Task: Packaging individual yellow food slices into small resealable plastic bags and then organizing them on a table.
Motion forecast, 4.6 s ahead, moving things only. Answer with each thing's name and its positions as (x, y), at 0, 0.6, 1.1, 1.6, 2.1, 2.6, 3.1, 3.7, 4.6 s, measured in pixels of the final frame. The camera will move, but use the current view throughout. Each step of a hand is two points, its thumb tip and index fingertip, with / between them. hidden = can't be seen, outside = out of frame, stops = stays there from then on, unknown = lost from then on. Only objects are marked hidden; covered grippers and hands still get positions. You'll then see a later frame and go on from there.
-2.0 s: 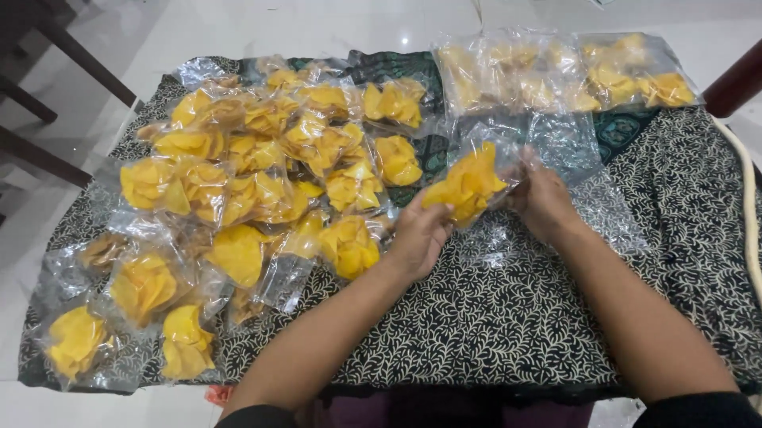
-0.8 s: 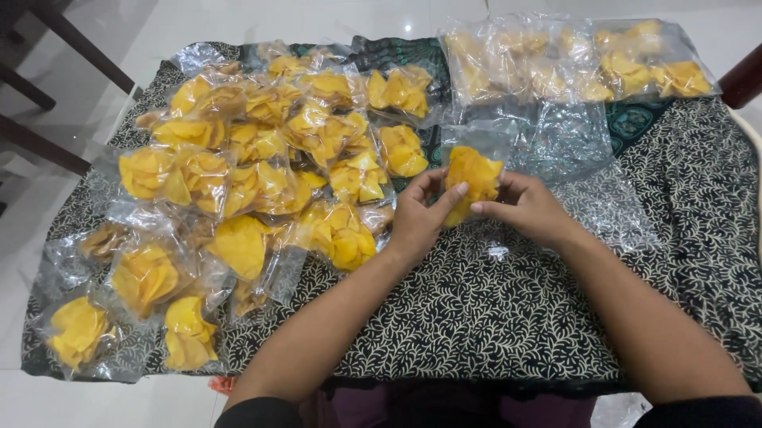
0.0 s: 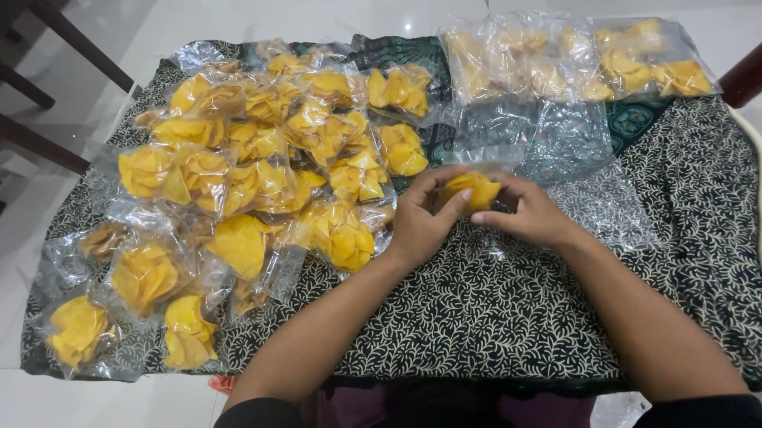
small clear bag of yellow chips: (472, 190) (478, 212) (480, 197) (472, 206) (474, 199) (474, 198) (479, 191) (477, 180) (469, 190)
left hand: (472, 196)/(465, 169) (480, 195)/(471, 188) (455, 175)/(453, 177) (467, 182)/(466, 176) (472, 188)/(469, 175) (466, 190)/(463, 176) (470, 192)/(469, 179) (463, 181)/(457, 178) (451, 189)/(447, 190)
right hand: (473, 226)/(470, 194) (491, 179)/(490, 209) (493, 176)/(484, 167) (491, 183)/(479, 178) (491, 191)/(487, 174) (488, 188)/(487, 170) (496, 187)/(490, 176) (501, 176)/(497, 179) (488, 178)/(501, 199)

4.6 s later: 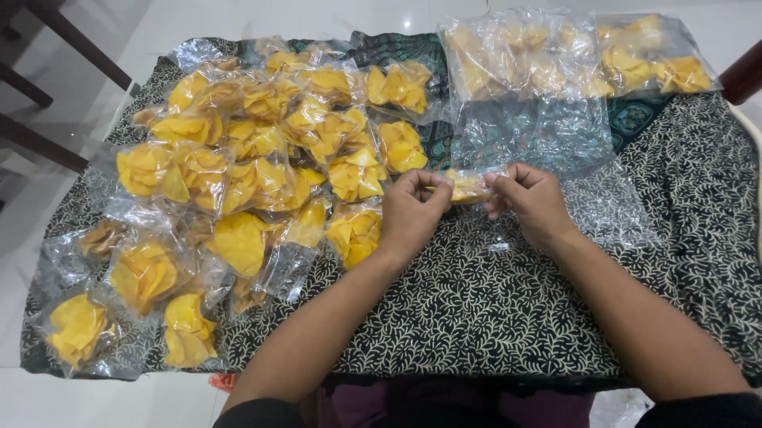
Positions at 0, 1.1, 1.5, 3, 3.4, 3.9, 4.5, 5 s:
small clear bag of yellow chips: (468, 188) (469, 184) (470, 184) (519, 158) (528, 245) (532, 187) (503, 141) (551, 118)
large clear plastic bag: (551, 147) (551, 147) (551, 147) (537, 132) (537, 145) (535, 141) (527, 129) (566, 170)
left hand: (450, 187)/(446, 188) (456, 200)/(453, 175) (461, 187)/(459, 169) (477, 226)/(483, 228) (481, 200)/(477, 197) (476, 198)/(486, 185) (472, 198)/(488, 156) (531, 276)/(561, 239)
right hand: (487, 176)/(500, 197) (494, 180)/(498, 172) (487, 177)/(483, 176) (553, 178)/(542, 142) (567, 238)/(533, 221) (564, 191)/(555, 174) (528, 162)/(525, 152) (562, 146)/(584, 134)

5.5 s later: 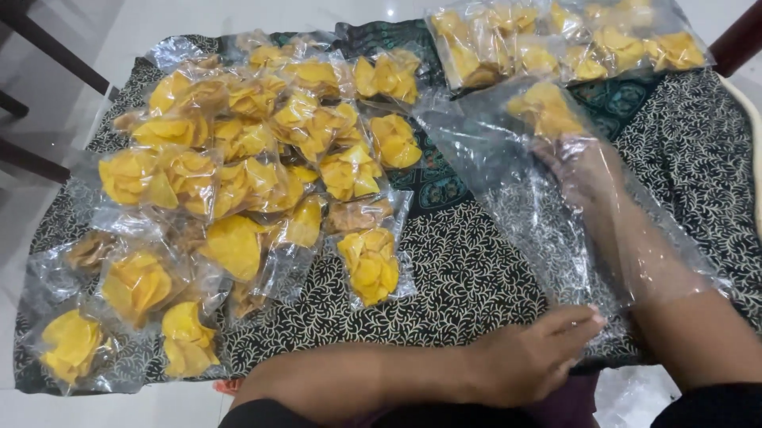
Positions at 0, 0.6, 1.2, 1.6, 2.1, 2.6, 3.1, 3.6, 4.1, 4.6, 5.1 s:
small clear bag of yellow chips: (545, 111) (529, 124) (531, 121) (538, 116) (513, 121) (515, 119) stops
large clear plastic bag: (566, 196) (586, 224) (581, 228) (581, 226) (577, 226) (576, 225) (579, 218) (581, 221) (587, 226) (581, 218) (586, 184)
left hand: (568, 367)/(603, 327) (582, 344)/(597, 315) (538, 285)/(522, 306) (544, 279)/(536, 288) (554, 290)/(550, 297) (509, 247)/(508, 257) (519, 255)/(514, 263) (519, 262)/(519, 261) (468, 222)/(476, 200) (470, 225)/(459, 225) (500, 246)/(482, 255)
right hand: (558, 135)/(551, 128) (549, 142)/(546, 137) (552, 147)/(546, 151) (534, 140)/(564, 127) (511, 156)/(541, 156) (489, 172)/(514, 150) (515, 161)/(523, 141) (588, 210)/(564, 175) (649, 179)/(639, 157) (637, 148)/(646, 129) (601, 122)/(601, 107)

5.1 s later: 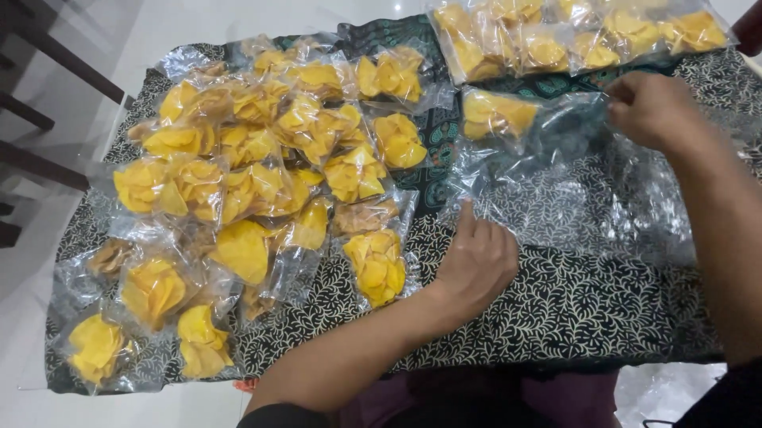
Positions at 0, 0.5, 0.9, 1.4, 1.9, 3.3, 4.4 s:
small clear bag of yellow chips: (376, 265) (376, 265) (376, 265) (376, 265) (379, 274) (469, 129) (443, 151)
left hand: (506, 242)/(488, 251) (561, 326)/(543, 330) (552, 329)/(548, 323) (552, 328)/(553, 322) (552, 325)/(543, 328) (409, 150)/(452, 163) (406, 145)/(426, 146)
right hand: (610, 111)/(610, 94) (473, 155)/(470, 144) (396, 218)/(392, 167) (408, 201)/(403, 185) (394, 285)/(374, 227) (482, 121)/(476, 112) (460, 150)/(475, 144)

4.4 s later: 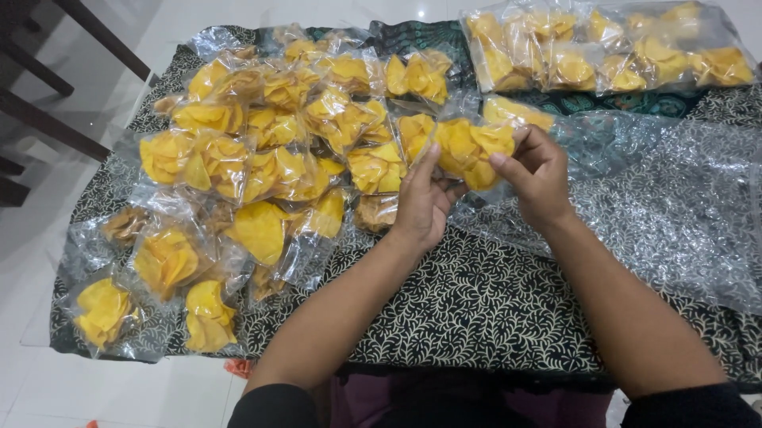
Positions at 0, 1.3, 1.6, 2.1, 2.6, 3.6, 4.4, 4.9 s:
small clear bag of yellow chips: (472, 152) (474, 179) (475, 182) (472, 191) (475, 202) (471, 210) stops
left hand: (433, 143)/(452, 147) (473, 161)/(473, 154) (471, 159)/(474, 157) (473, 167)/(475, 154) (474, 175)/(476, 160) (470, 157)/(470, 141) (451, 160)/(463, 154) (472, 168)/(467, 159)
right hand: (488, 153)/(501, 150) (485, 152)/(485, 151) (487, 152)/(487, 151) (483, 165)/(484, 155) (494, 149)/(497, 142) (497, 154)/(496, 140) (509, 157)/(501, 150) (517, 158)/(501, 151)

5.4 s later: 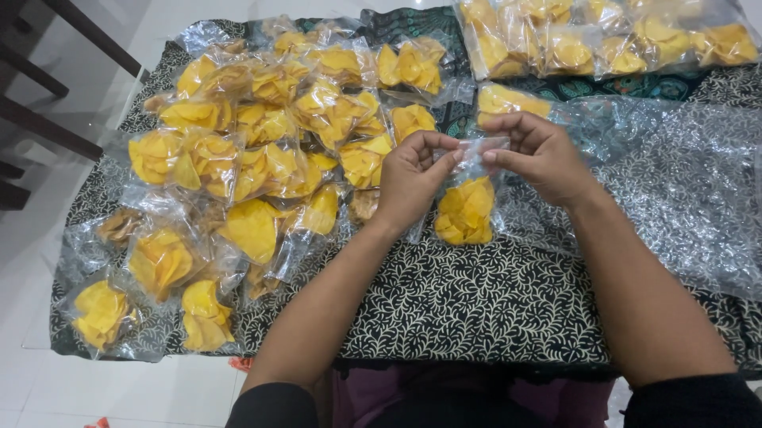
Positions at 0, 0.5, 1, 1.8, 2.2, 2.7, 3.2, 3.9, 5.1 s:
left hand: (460, 156)/(458, 144) (461, 164)/(456, 138) (454, 161)/(458, 140) (441, 159)/(457, 143) (435, 162)/(459, 150) (453, 163)/(458, 145) (455, 162)/(456, 124) (464, 174)/(464, 147) (449, 167)/(458, 166)
right hand: (482, 160)/(484, 129) (483, 157)/(481, 148) (488, 158)/(488, 142) (503, 148)/(498, 134) (506, 144)/(500, 139) (513, 145)/(495, 134) (497, 161)/(496, 134) (488, 167)/(490, 151) (491, 178)/(483, 168)

